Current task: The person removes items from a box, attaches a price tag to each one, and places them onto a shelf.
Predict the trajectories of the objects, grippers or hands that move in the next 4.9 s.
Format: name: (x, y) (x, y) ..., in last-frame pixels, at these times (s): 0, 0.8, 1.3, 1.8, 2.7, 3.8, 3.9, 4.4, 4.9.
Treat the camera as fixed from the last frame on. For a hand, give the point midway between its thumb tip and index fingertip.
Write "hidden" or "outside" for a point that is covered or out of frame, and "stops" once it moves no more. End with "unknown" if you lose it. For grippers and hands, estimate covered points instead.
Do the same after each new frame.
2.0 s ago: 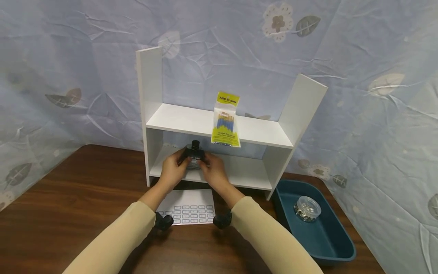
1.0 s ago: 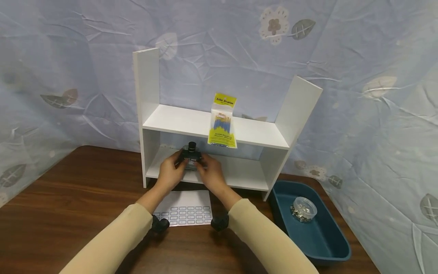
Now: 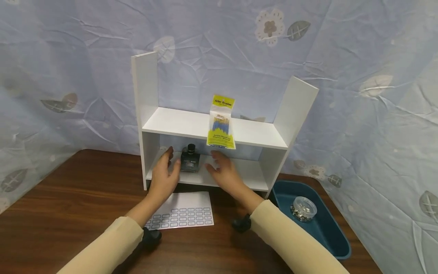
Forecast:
clear round tub of metal pins: (303, 209) (303, 209) (303, 209) (303, 209) (303, 209) (299, 207) (299, 207) (299, 207) (300, 200)
left hand: (175, 153) (204, 172) (229, 190) (249, 201) (276, 222) (287, 230) stops
right hand: (207, 159) (234, 180) (268, 186) (291, 184) (299, 194) (300, 205) (299, 205) (299, 205) (298, 197)

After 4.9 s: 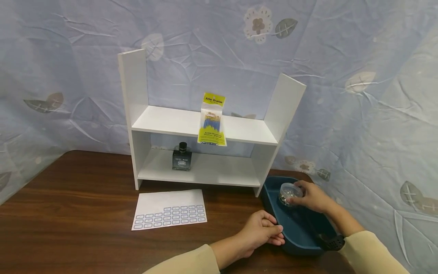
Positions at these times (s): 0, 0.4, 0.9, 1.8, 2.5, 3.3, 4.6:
clear round tub of metal pins: (290, 194) (290, 189) (284, 190) (268, 194) (243, 207) (221, 223) (213, 231)
left hand: (278, 224) (278, 224) (278, 224) (248, 213) (208, 197) (178, 197) (173, 199)
right hand: (289, 191) (288, 186) (283, 187) (268, 191) (243, 205) (219, 221) (211, 230)

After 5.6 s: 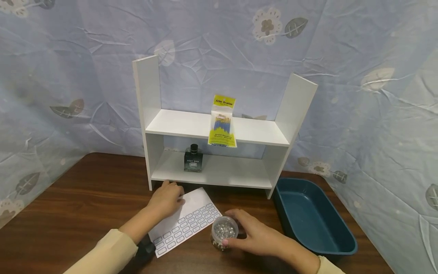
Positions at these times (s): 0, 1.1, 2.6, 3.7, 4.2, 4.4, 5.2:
white sheet of price labels: (183, 219) (205, 193) (222, 179) (221, 176) (218, 178) (216, 178) (214, 180)
left hand: (182, 199) (206, 178) (208, 179) (209, 176) (210, 176) stops
right hand: (223, 226) (227, 187) (245, 174) (236, 176) (226, 181) stops

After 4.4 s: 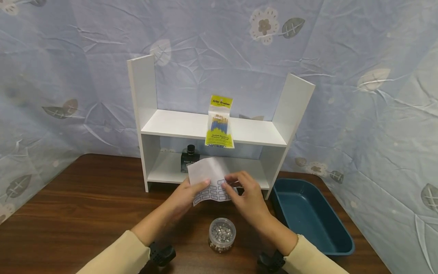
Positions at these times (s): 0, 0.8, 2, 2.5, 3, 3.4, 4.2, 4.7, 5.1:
white sheet of price labels: (213, 180) (211, 181) (212, 181) (199, 192) (195, 203) (191, 207) stops
small blue-bordered price tag: (221, 182) (221, 184) (224, 181) (229, 182) (229, 182) (230, 183) (231, 188) (234, 198) (237, 209)
left hand: (208, 178) (210, 179) (204, 181) (189, 190) (179, 199) (173, 206) (158, 193) (177, 189) (203, 207)
right hand: (223, 182) (223, 184) (227, 183) (232, 185) (232, 185) (233, 186) (234, 191) (237, 200) (239, 210)

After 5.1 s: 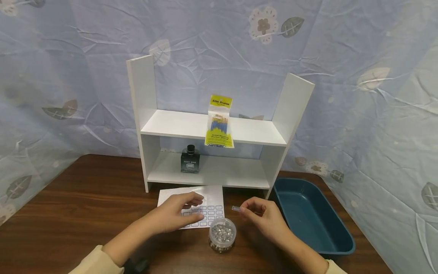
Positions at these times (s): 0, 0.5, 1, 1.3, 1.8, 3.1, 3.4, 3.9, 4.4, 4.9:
small blue-bordered price tag: (237, 209) (238, 220) (231, 245) (225, 252) (224, 252) stops
left hand: (203, 207) (218, 224) (221, 228) (222, 228) (222, 230) (223, 236) stops
right hand: (239, 210) (241, 222) (235, 245) (230, 253) (227, 254) (228, 252) (229, 251) (230, 237) (223, 232) (224, 232)

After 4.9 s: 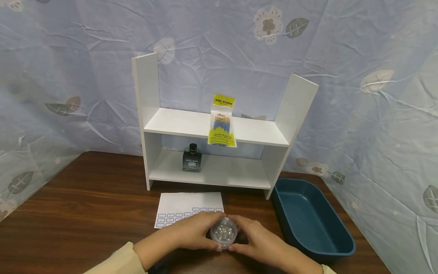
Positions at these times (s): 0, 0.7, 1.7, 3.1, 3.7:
clear round tub of metal pins: (224, 232) (235, 208) (238, 174) (240, 166) (240, 166)
small blue-bordered price tag: (224, 247) (235, 222) hidden hidden hidden
left hand: (225, 233) (232, 205) (234, 173) (235, 165) (235, 164)
right hand: (225, 231) (238, 210) (243, 175) (243, 166) (244, 166)

